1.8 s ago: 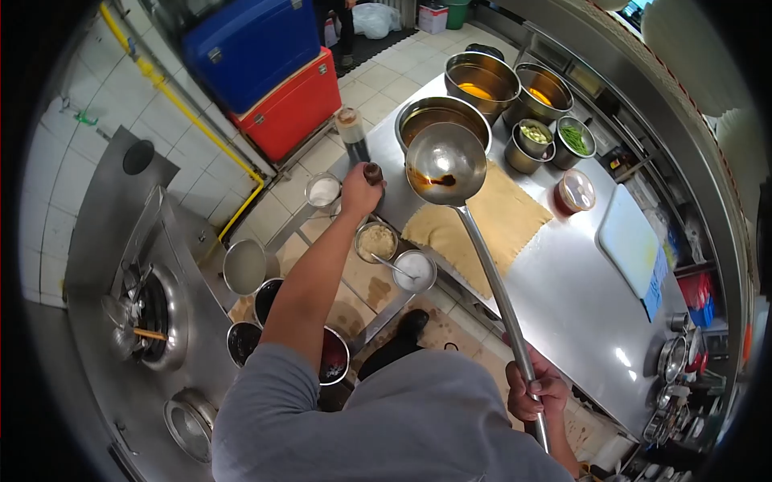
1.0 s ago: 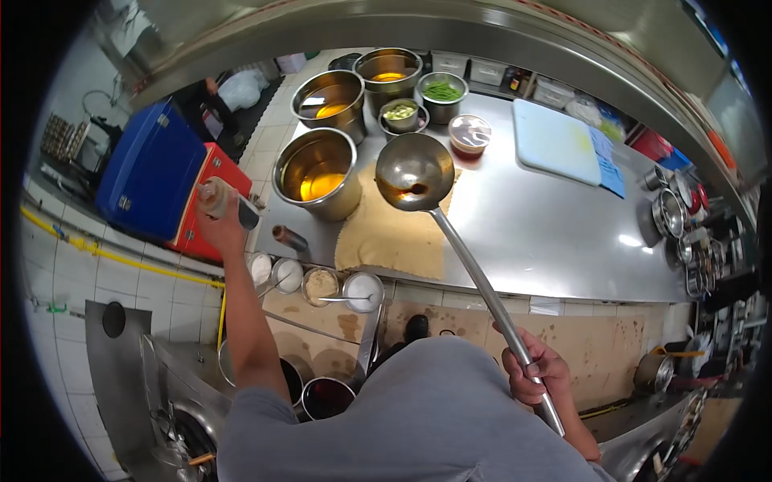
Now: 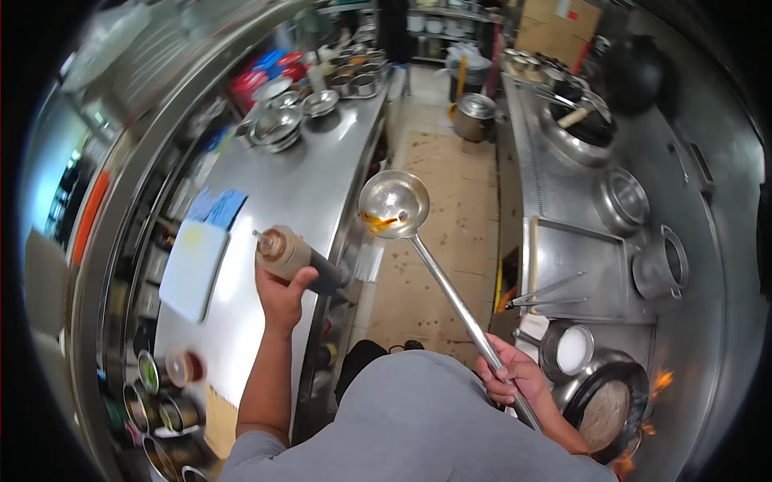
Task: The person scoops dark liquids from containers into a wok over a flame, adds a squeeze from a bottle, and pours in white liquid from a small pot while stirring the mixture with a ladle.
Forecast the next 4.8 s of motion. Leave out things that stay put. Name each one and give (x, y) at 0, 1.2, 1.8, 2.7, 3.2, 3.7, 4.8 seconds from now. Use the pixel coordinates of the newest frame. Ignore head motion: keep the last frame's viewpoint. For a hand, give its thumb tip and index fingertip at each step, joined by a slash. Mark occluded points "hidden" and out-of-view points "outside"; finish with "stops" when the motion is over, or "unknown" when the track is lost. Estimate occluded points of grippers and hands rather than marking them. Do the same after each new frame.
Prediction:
long steel ladle: (419, 243) (600, 430) (598, 444) (597, 446) (596, 447) (604, 454) (571, 435)
large squeeze bottle of dark sauce: (299, 261) (609, 389) (614, 411) (623, 410) (632, 416) (633, 415) outside
left hand: (313, 266)/(285, 235) (594, 395)/(606, 379) (596, 407)/(606, 392) (606, 400)/(609, 391) (611, 413)/(626, 402) (603, 415)/(616, 395) outside
right hand: (503, 372)/(475, 335) outside/(555, 469) outside/(563, 479) unknown

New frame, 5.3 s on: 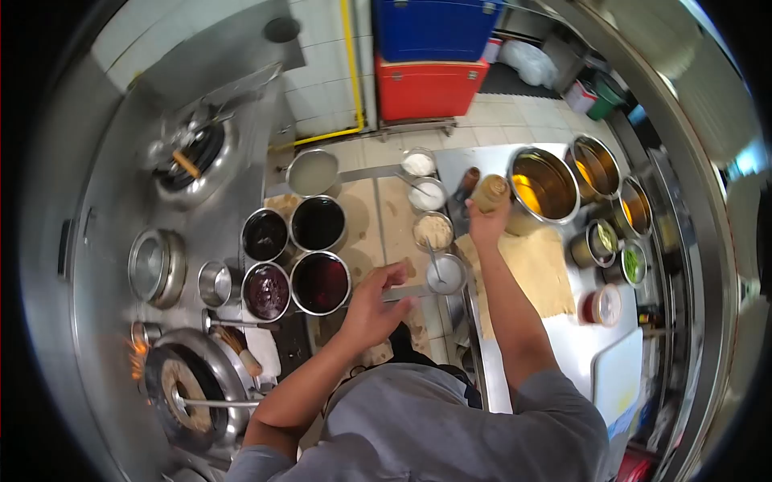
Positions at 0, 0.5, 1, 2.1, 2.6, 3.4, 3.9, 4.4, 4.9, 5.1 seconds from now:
long steel ladle: (207, 404) (207, 404) (179, 396) (141, 396) (146, 388) (179, 397) (179, 393) (166, 381) (128, 345) (146, 325)
large squeeze bottle of dark sauce: (489, 198) (386, 297) hidden hidden hidden hidden hidden hidden hidden hidden
left hand: (411, 299)/(401, 264) (257, 406)/(244, 398) (255, 460)/(247, 457) (204, 413)/(205, 416) (203, 413)/(205, 416) unknown
right hand: (469, 201)/(501, 186) (274, 367)/(244, 337) (224, 400)/(204, 392) (160, 397)/(156, 393) (187, 389)/(169, 383) (207, 402)/(200, 397) (210, 403)/(199, 394) (206, 374)/(187, 376) (161, 351)/(144, 348) (155, 334)/(151, 330)

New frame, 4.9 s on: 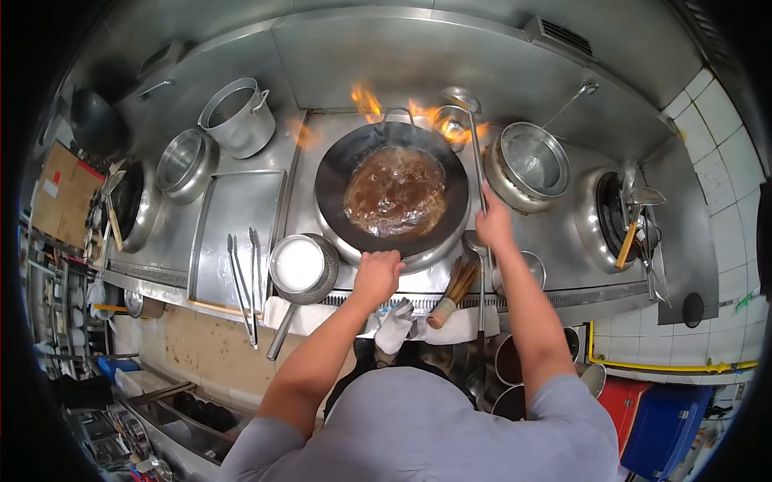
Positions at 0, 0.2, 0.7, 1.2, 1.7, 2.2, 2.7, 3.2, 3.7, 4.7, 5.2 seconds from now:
long steel ladle: (474, 133) (476, 145) (545, 154) (550, 194) (526, 238) (497, 281) (457, 219) (154, 376) (125, 399) (67, 347) (64, 343)
left hand: (401, 265)/(396, 266) (401, 265)/(395, 265) (402, 266)/(396, 266) (401, 267)/(395, 266) (431, 302)/(432, 296) (439, 273)/(439, 275) (370, 298)/(363, 287) (190, 396)/(189, 393) (156, 411)/(157, 408) (100, 362)/(101, 360) (92, 358)/(94, 357)
right hand: (481, 212)/(485, 181) (478, 174)/(478, 162) (530, 191)/(541, 176) (572, 227)/(570, 225) (572, 308)/(563, 289) (542, 383)/(540, 345) (461, 368)/(460, 344) (235, 430)/(230, 426) (160, 412)/(162, 414) (76, 335)/(78, 342) (68, 332)/(71, 338)

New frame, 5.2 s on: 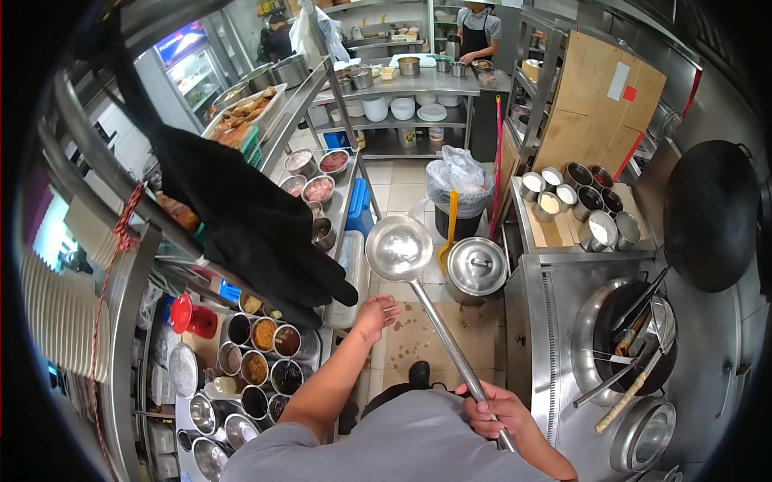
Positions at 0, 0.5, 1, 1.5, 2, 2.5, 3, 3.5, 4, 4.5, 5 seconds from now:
long steel ladle: (417, 288) (421, 254) (423, 262) (426, 262) (416, 253) (402, 250) (406, 253) (407, 248) (406, 251) (404, 240) (410, 221)
left hand: (390, 302)/(391, 297) (386, 273)/(392, 267) (373, 260)/(383, 258) (372, 257)/(387, 252) (361, 267)/(380, 264) (355, 270)/(374, 266) (355, 270)/(374, 267) (354, 267)/(373, 264) (354, 268)/(372, 264) (355, 257)/(372, 253) (355, 262)/(372, 257)
right hand: (482, 405)/(462, 391) (500, 358)/(477, 346) (499, 360)/(475, 347) (497, 358)/(474, 345) (493, 342)/(470, 332) (490, 330)/(465, 323) (492, 328)/(468, 321) (494, 327)/(470, 319) (494, 326)/(470, 320) (493, 324)/(467, 314) (495, 320)/(472, 299)

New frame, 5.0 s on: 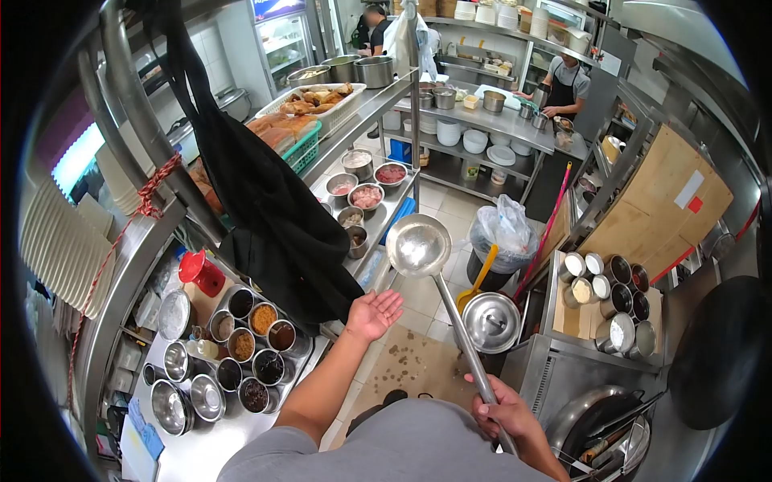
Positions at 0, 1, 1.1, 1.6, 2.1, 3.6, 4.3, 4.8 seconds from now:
long steel ladle: (440, 282) (440, 297) (441, 297) (444, 247) (435, 247) (434, 306) (441, 315) (441, 313)
left hand: (374, 290)/(393, 291) (382, 286)/(400, 287) (383, 286)/(401, 287) (391, 272)/(404, 274) (381, 286)/(394, 284) (380, 304)/(394, 303) (388, 305)/(402, 306) (390, 302)/(404, 303)
right hand: (480, 408)/(469, 378) (476, 427)/(473, 386) (476, 427)/(473, 386) (456, 337)/(452, 320) (447, 331)/(442, 307) (443, 389)/(439, 369) (446, 392)/(448, 382) (446, 390)/(447, 380)

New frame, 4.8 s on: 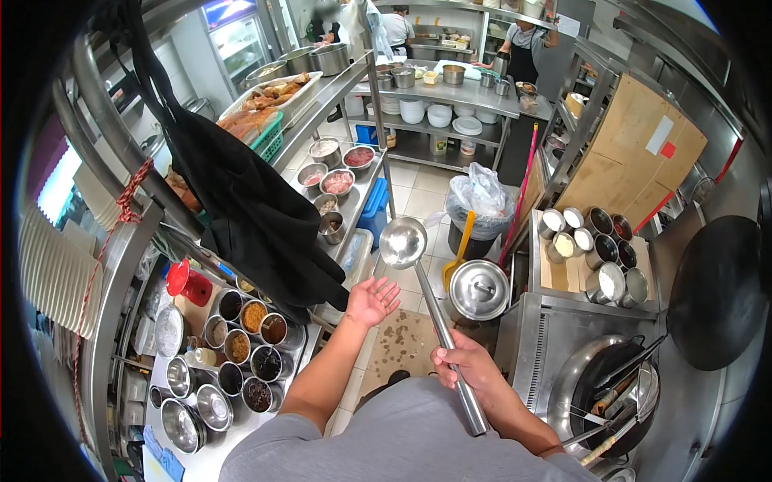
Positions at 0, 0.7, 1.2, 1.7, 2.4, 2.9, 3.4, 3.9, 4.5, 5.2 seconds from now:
long steel ladle: (421, 275) (408, 274) (412, 275) (435, 277) (451, 283) (443, 290) (440, 294) (422, 289) (399, 280) (389, 278)
left hand: (373, 277)/(387, 277) (366, 277)/(381, 278) (370, 275)/(384, 277) (387, 273)/(401, 275) (402, 269)/(413, 273) (403, 281)/(415, 287) (400, 281)/(412, 286) (384, 275)/(397, 279) (366, 266)/(378, 269) (351, 268)/(366, 269)
right hand: (439, 352)/(439, 342) (427, 354)/(422, 335) (431, 352)/(430, 344) (444, 359)/(441, 337) (474, 375)/(466, 352) (453, 390)/(452, 367) (445, 395)/(445, 371) (435, 391)/(433, 365) (420, 389)/(418, 360) (417, 382)/(413, 353)

